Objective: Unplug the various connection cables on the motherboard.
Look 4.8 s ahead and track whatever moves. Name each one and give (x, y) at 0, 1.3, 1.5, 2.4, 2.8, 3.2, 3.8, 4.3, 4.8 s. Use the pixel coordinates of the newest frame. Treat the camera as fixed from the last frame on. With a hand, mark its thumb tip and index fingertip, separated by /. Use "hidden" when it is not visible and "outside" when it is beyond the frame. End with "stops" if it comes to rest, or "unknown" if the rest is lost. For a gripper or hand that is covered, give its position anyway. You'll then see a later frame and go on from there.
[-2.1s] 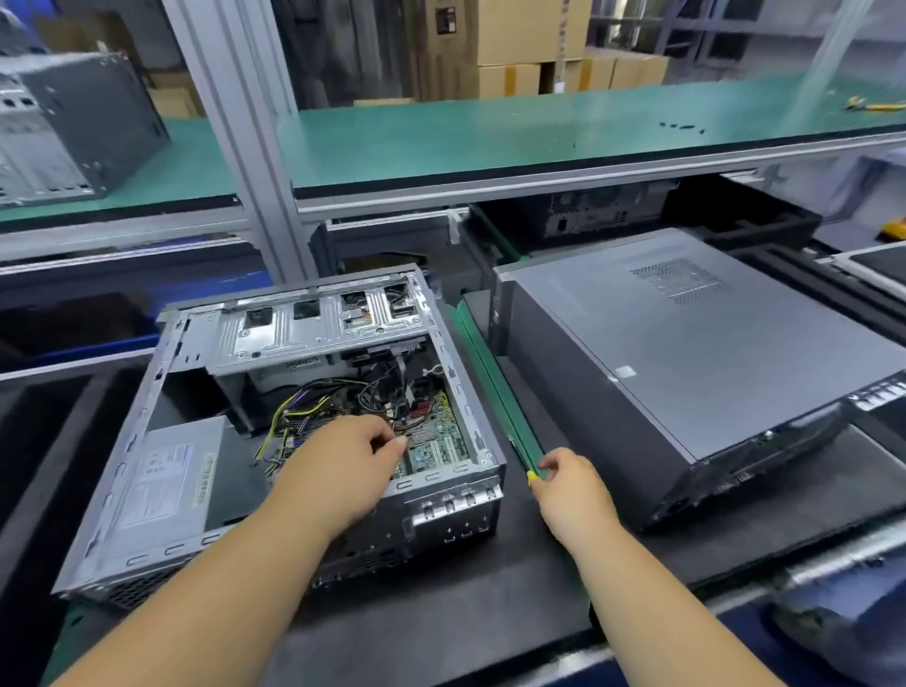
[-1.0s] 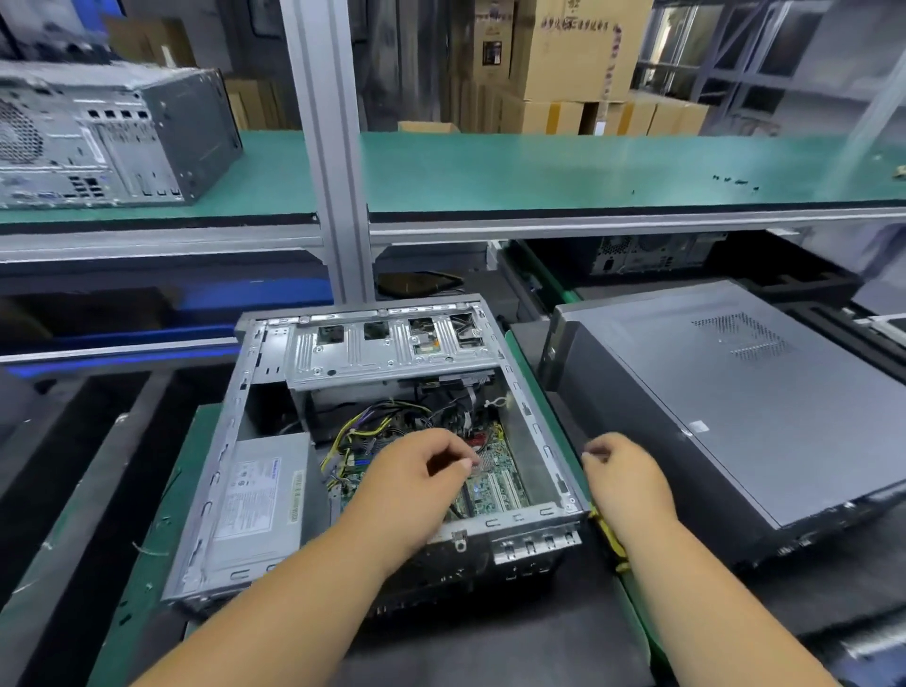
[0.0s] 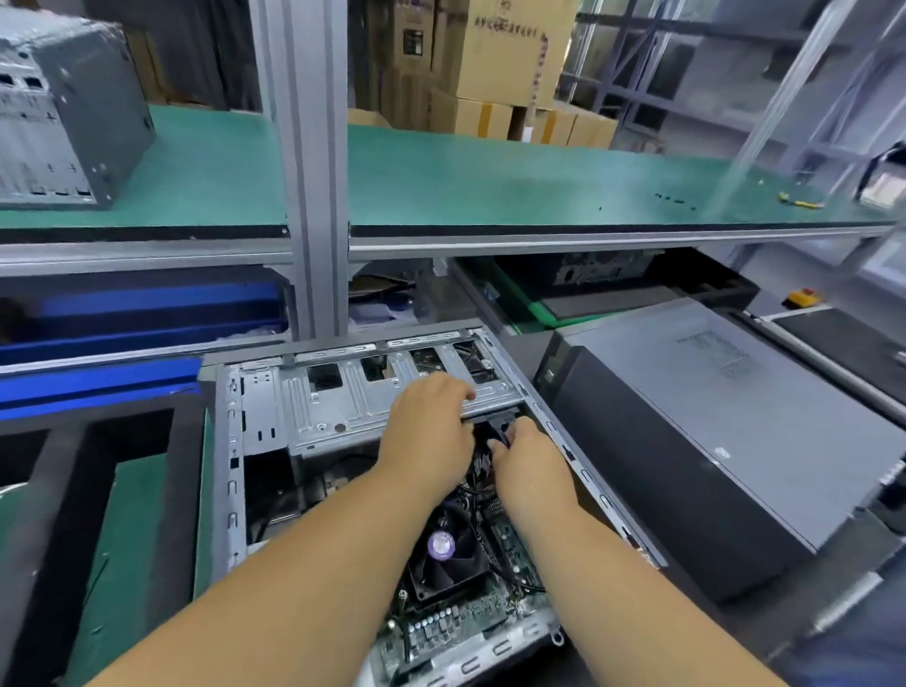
black SATA data cable: (490, 442) (480, 446) (492, 440) (490, 442) (494, 444) (493, 446) (508, 426) (470, 483) (422, 479)
left hand: (466, 419)/(474, 392) (468, 418)/(472, 389) (467, 419)/(472, 389) (471, 417)/(472, 390) (471, 417)/(472, 392) (471, 417)/(473, 391) (448, 418)/(483, 410) (388, 535)/(390, 541) (389, 519)/(422, 497)
right hand: (494, 435)/(510, 440) (488, 437)/(506, 466) (502, 426)/(514, 461) (507, 421)/(491, 436) (511, 417)/(504, 437) (512, 418)/(510, 439) (546, 397)/(531, 424) (476, 475)/(469, 501) (445, 499)/(431, 470)

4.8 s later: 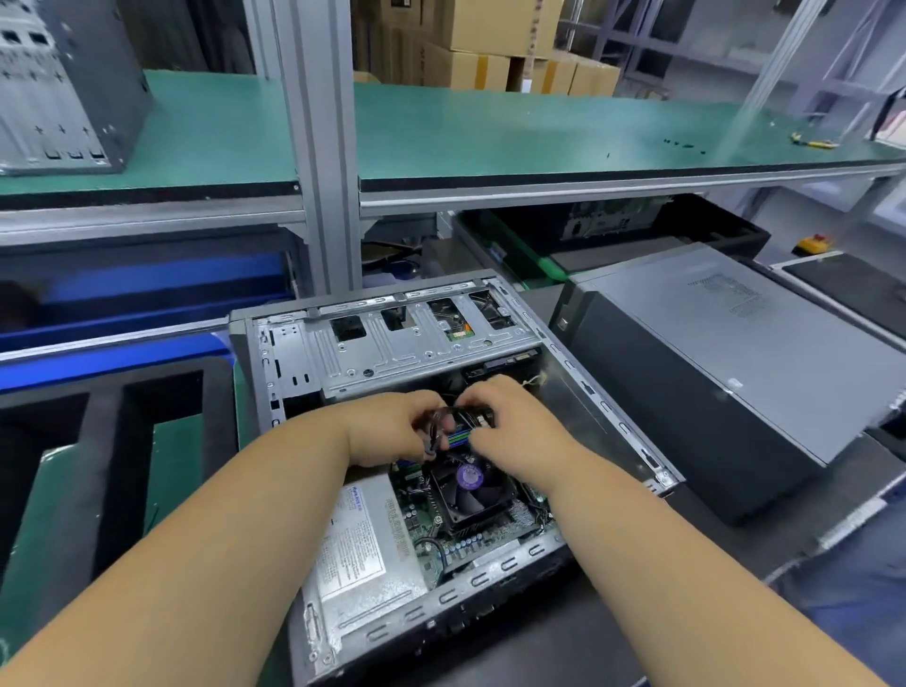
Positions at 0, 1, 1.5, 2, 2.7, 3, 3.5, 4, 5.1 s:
black SATA data cable: (450, 416) (486, 362) (500, 358) (480, 396) (481, 394) (477, 420) (489, 402) (492, 400) (426, 427)
yellow and black power cable bundle: (433, 406) (419, 416) (418, 412) (426, 412) (421, 416) (416, 414) (437, 416) (451, 408) hidden
left hand: (422, 452)/(451, 432) (407, 452)/(410, 435) (401, 434)/(404, 440) (412, 435)/(415, 447) (394, 429)/(402, 422) (379, 429)/(384, 427) (425, 434)/(414, 426) (435, 400)/(423, 405) (426, 420)/(423, 438)
right hand: (472, 434)/(457, 409) (469, 377)/(492, 388) (492, 367)/(499, 380) (482, 407)/(471, 396) (476, 400)/(473, 390) (486, 431)/(472, 416) (499, 410)/(475, 390) (506, 428)/(492, 430) (419, 446)/(418, 447)

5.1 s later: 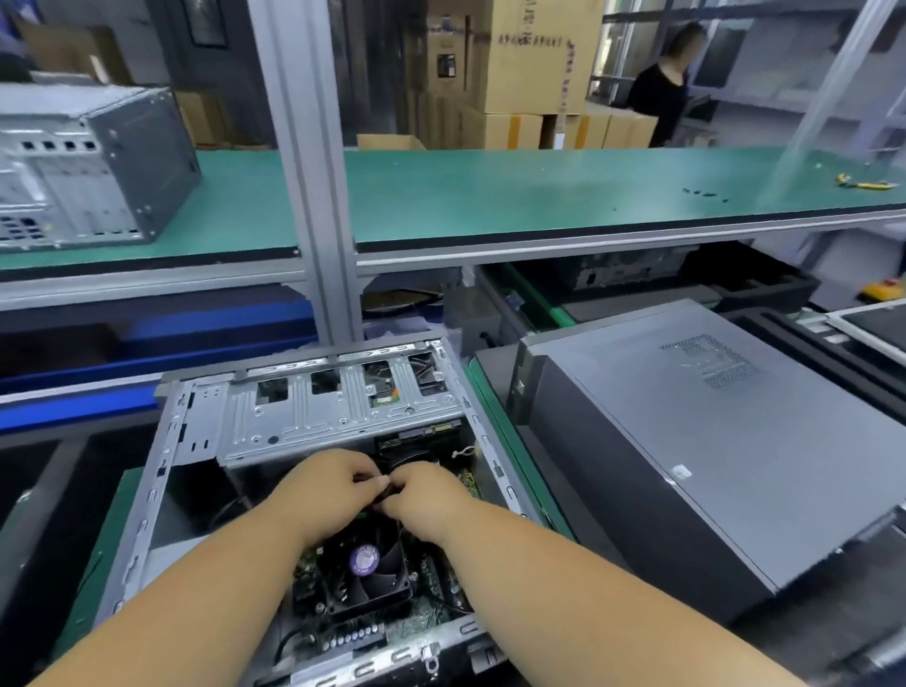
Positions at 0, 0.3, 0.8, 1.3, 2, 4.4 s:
black SATA data cable: (388, 484) (312, 498) (289, 498) (302, 484) (270, 460) (190, 501)
yellow and black power cable bundle: hidden hidden hidden (279, 499) (242, 514) (242, 514)
black front-panel cable bundle: (480, 536) (480, 536) (480, 536) (480, 536) (480, 536) (333, 541)
left hand: (386, 478)/(380, 497) (306, 500)/(305, 504) (244, 551)/(255, 510) (251, 547)/(256, 535) (203, 538)/(230, 487) (139, 491)/(172, 475)
right hand: (380, 505)/(382, 505) (327, 512)/(333, 517) (326, 516)/(339, 509) (312, 480)/(314, 503) (302, 468)/(298, 481) (325, 500)/(321, 516)

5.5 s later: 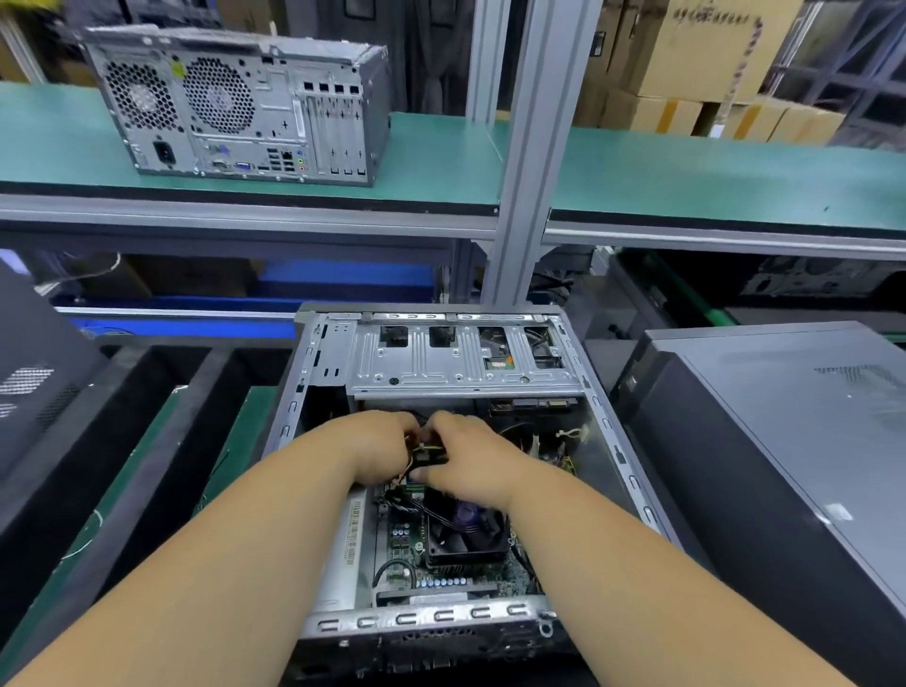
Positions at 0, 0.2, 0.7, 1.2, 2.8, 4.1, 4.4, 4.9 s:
black SATA data cable: hidden hidden hidden hidden hidden (430, 394) (432, 409) (484, 389)
yellow and black power cable bundle: (420, 450) (417, 445) (417, 444) (416, 438) (417, 459) (430, 440) (431, 444) (436, 436)
left hand: (400, 459)/(420, 439) (398, 462)/(412, 451) (404, 449)/(403, 456) (401, 457)/(386, 462) (398, 459)/(408, 465) (425, 455)/(391, 458) (414, 459)/(399, 470) (423, 452)/(395, 468)
right hand: (413, 471)/(426, 437) (418, 467)/(426, 458) (414, 478)/(427, 477) (422, 456)/(427, 456) (426, 440)/(422, 445) (442, 407)/(441, 418) (443, 426)/(449, 433) (498, 390)/(485, 392)

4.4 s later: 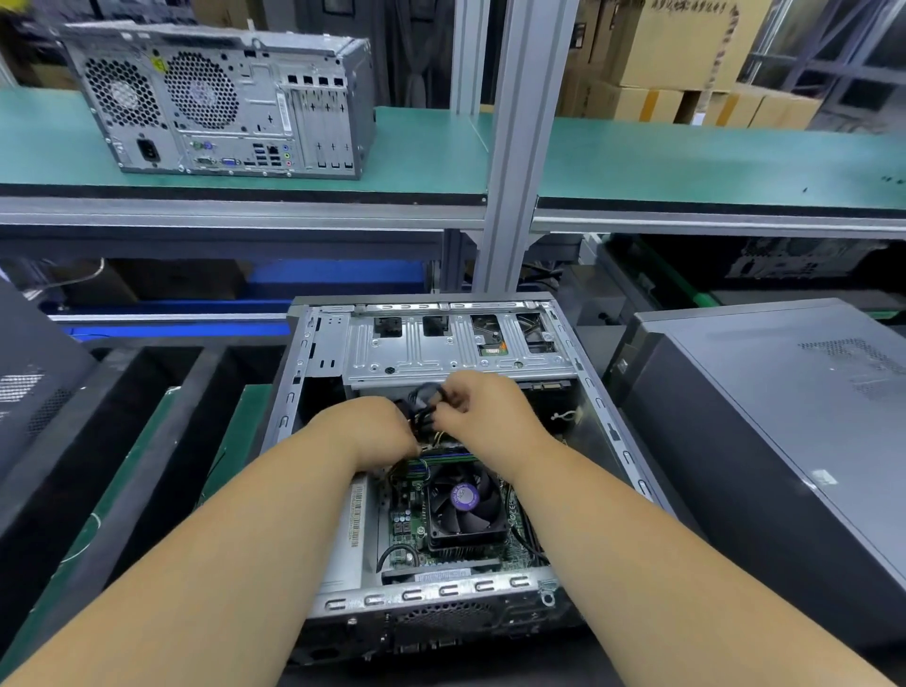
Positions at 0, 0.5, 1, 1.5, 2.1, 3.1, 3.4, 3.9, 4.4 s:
black SATA data cable: (429, 395) (480, 372) (509, 372) (463, 395) (427, 368) (406, 354) (429, 370) hidden hidden
black front-panel cable bundle: hidden (510, 473) (510, 473) (509, 459) (496, 466) (518, 507) stops
left hand: (413, 446)/(398, 457) (421, 439)/(394, 455) (404, 442)/(421, 412) (418, 411)/(450, 397) (415, 344)/(415, 376) (415, 368)/(402, 350) (429, 397)/(430, 378) (422, 447)/(427, 438) (435, 452)/(439, 430)
right hand: (440, 412)/(446, 418) (493, 373)/(481, 375) (538, 377)/(548, 393) (497, 407)/(484, 413) (484, 420)/(462, 405) (498, 435)/(468, 426) (494, 446)/(470, 413) (482, 429)/(476, 425) (472, 426)/(471, 407)

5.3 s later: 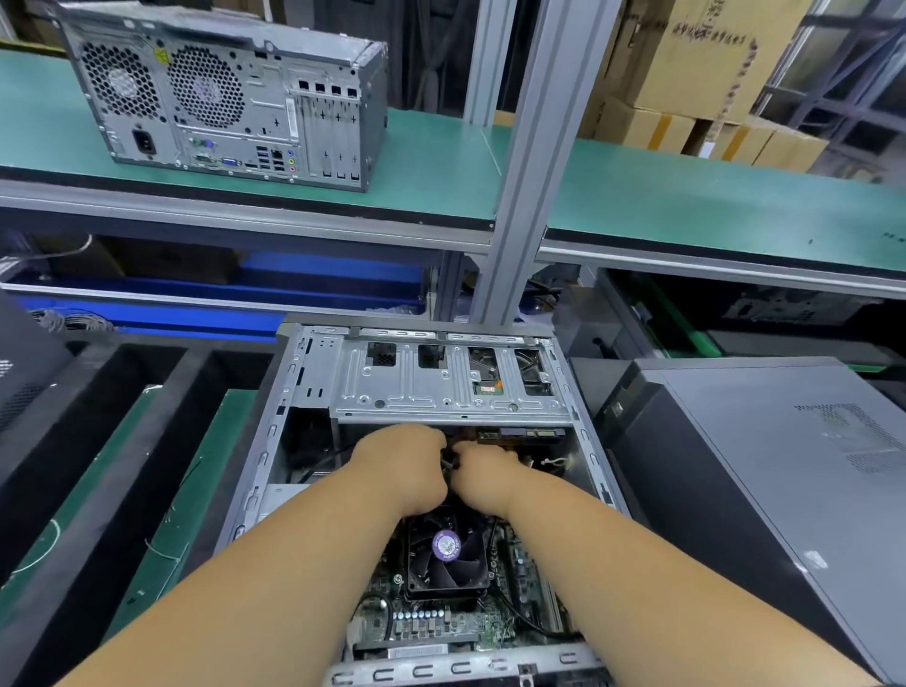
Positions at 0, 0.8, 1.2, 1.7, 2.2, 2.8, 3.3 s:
black SATA data cable: hidden (151, 398) (148, 466) (204, 458) (204, 458) (204, 458) hidden
black front-panel cable bundle: (503, 574) (503, 574) (503, 574) (503, 574) (503, 574) (498, 520) (488, 507)
left hand: (426, 475)/(437, 468) (179, 395)/(162, 365) (162, 476)/(129, 447) (201, 384)/(205, 372) (337, 390)/(347, 391) (448, 476)/(456, 467) (483, 460)/(479, 463)
right hand: (450, 470)/(452, 461) (304, 390)/(277, 359) (257, 391)/(209, 369) (345, 393)/(311, 374) (492, 444)/(468, 439) (493, 499)/(493, 486) (474, 533)/(476, 519)

